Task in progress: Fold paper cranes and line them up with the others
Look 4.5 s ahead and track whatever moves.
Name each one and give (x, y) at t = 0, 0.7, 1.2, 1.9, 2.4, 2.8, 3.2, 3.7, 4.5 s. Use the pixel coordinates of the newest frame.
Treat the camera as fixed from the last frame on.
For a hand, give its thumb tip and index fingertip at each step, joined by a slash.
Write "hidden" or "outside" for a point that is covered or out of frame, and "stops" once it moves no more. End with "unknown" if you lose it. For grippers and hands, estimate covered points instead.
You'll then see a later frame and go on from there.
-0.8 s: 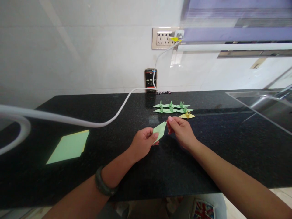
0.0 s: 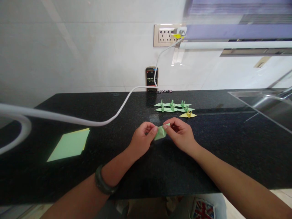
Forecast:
light green folded origami paper: (160, 133) (160, 138) (164, 142) (158, 139) (158, 135) (157, 134) (157, 132) stops
left hand: (157, 129)/(157, 129) (156, 126)/(160, 133) (157, 126)/(161, 137) (158, 130)/(164, 133) (159, 132)/(160, 126) (159, 131)/(158, 127) (161, 133)/(160, 135) (156, 127)/(159, 132) (159, 131)/(160, 134)
right hand: (165, 127)/(164, 126) (163, 130)/(159, 130) (164, 132)/(158, 128) (162, 136)/(155, 131) (165, 131)/(162, 131) (160, 130)/(161, 134) (160, 130)/(164, 136) (159, 132)/(161, 136) (159, 132)/(161, 138)

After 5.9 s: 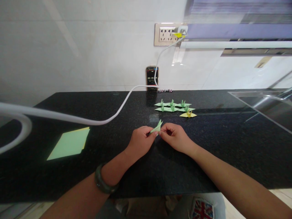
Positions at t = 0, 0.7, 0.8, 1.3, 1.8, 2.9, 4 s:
light green folded origami paper: (157, 128) (157, 128) (157, 128) (157, 128) (156, 129) (156, 130) (160, 135)
left hand: (157, 132)/(157, 134) (156, 133)/(156, 135) (156, 133)/(156, 136) (156, 133)/(156, 136) (158, 132)/(157, 136) (158, 133)/(158, 136) (162, 139)/(162, 143)
right hand: (161, 133)/(162, 136) (162, 134)/(163, 136) (163, 134)/(163, 137) (162, 133)/(163, 137) (159, 134)/(162, 135) (161, 134)/(163, 136) (161, 142)/(162, 140)

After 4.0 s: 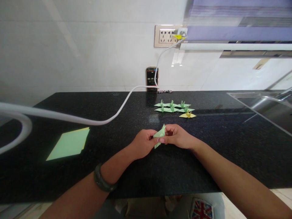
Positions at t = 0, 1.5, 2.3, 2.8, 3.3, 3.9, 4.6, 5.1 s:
light green folded origami paper: (160, 135) (159, 132) stops
left hand: (162, 139)/(162, 143) (163, 139)/(162, 142) (163, 140)/(161, 141) (163, 138)/(161, 139) (164, 137)/(162, 138) (163, 138)/(161, 139) (156, 128)/(154, 132) (157, 128)/(157, 127)
right hand: (161, 142)/(162, 140) (161, 130)/(165, 139) (161, 132)/(163, 137) (160, 131)/(164, 137) (160, 131)/(165, 136) (165, 124)/(164, 133) (162, 132)/(163, 135) (163, 130)/(161, 132)

